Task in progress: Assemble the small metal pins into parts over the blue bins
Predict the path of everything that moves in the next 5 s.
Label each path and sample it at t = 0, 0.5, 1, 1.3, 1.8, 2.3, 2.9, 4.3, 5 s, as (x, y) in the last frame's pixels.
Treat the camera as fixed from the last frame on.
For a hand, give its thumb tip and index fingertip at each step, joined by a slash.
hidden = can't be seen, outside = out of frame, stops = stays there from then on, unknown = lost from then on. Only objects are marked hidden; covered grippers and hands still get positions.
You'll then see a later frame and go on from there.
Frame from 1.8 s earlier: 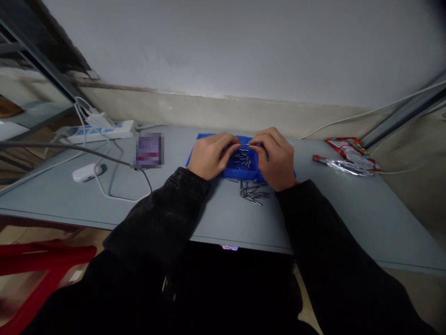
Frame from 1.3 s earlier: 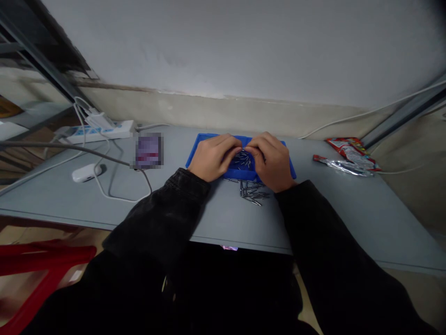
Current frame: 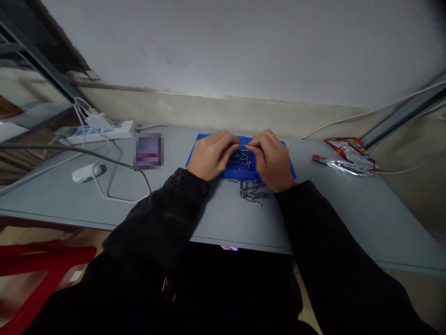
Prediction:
thin metal needle tool: (246, 146) (246, 147) (255, 136) (259, 135) (256, 137) (256, 140) (256, 141) (254, 144) (250, 148)
small metal pin: hidden hidden hidden hidden hidden hidden (251, 185) (245, 143) (244, 147)
left hand: (238, 147)/(238, 148) (242, 150)/(241, 149) (236, 145)/(235, 145) (252, 178)/(252, 177) (248, 193)/(244, 192) (247, 194)/(244, 193) (253, 188)/(252, 186) (242, 148)/(245, 145) (241, 152)/(243, 148)
right hand: (251, 145)/(249, 151) (249, 144)/(251, 156) (261, 138)/(258, 142) (256, 138)/(255, 135) (252, 141)/(251, 140) (252, 142)/(250, 141) (251, 142)/(249, 144) (254, 146)/(252, 150) (251, 149)/(247, 152)

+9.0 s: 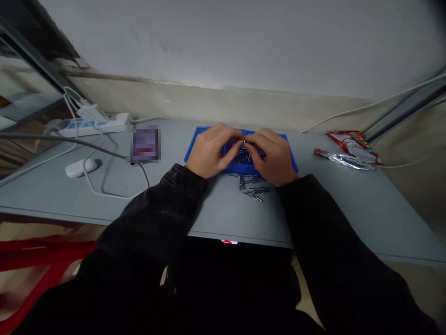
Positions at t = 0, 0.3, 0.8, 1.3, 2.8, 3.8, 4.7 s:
right hand: (246, 144)/(240, 144) (246, 145)/(241, 145) (246, 144)/(244, 147) (247, 144)/(248, 148) (247, 143)/(245, 148) stops

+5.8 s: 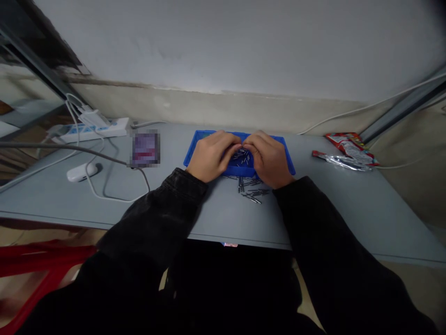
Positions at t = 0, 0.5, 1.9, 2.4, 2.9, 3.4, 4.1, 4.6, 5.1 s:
thin metal needle tool: (244, 145) (247, 144) (246, 144) (245, 146) (245, 144) (243, 147) (246, 145) (252, 140) (263, 145)
left hand: (240, 147)/(241, 147) (238, 145)/(237, 146) (238, 144)/(237, 145) (238, 146)/(238, 147) (239, 148)/(240, 148) (238, 144)/(236, 144) (236, 143)/(235, 144) (231, 145)/(234, 136) (237, 176)/(237, 173)
right hand: (245, 144)/(243, 152) (252, 141)/(250, 149) (252, 140)/(251, 149) (246, 143)/(246, 151) (247, 142)/(251, 155) (245, 144)/(249, 152) (250, 140)/(248, 149) (247, 142)/(246, 140) (254, 139)/(250, 141)

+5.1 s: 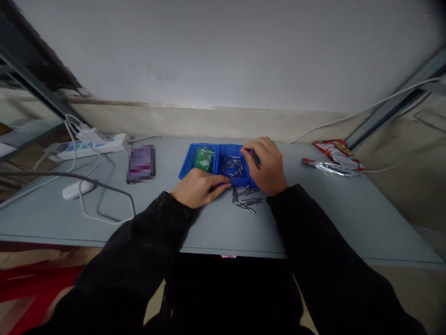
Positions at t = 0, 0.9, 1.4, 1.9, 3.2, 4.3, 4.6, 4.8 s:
thin metal needle tool: (254, 157) (257, 153) (251, 162) (240, 155) stops
small metal pin: hidden (234, 197) (235, 165) (236, 153) stops
left hand: (230, 187)/(231, 184) (235, 205)/(231, 205) (231, 170)/(236, 169) (233, 161)/(239, 156) (233, 159)/(236, 157) stops
right hand: (245, 152)/(241, 154) (247, 148)/(245, 151) (242, 161)/(238, 158) (244, 160)/(237, 160) (239, 157)/(235, 160) stops

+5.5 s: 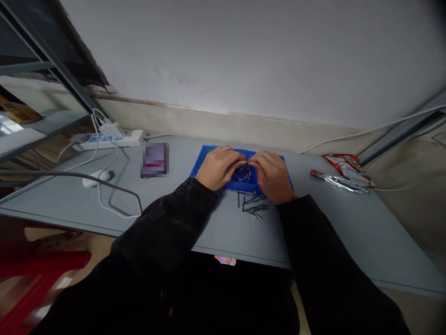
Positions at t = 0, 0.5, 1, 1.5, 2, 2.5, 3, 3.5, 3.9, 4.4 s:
thin metal needle tool: (249, 163) (254, 160) (251, 162) (249, 162) (251, 159) (259, 164) (260, 165) (261, 165) (262, 164) (264, 160)
small metal pin: hidden hidden hidden hidden hidden hidden hidden (243, 197) (246, 193) (252, 158)
left hand: (245, 163)/(246, 163) (244, 161)/(243, 161) (247, 164)/(247, 164) (243, 162)/(242, 163) (240, 160)/(240, 160) (244, 181)/(246, 180) (242, 204)/(243, 200) (242, 203)/(240, 202) (248, 198)/(244, 196) (251, 161)/(247, 157)
right hand: (251, 161)/(249, 168) (258, 158)/(258, 167) (251, 160)/(250, 168) (252, 160)/(251, 165) (256, 157)/(251, 158) (252, 160)/(250, 164) (253, 160)/(251, 164) (253, 160)/(251, 165) (254, 158)/(255, 166) (264, 157)/(263, 165)

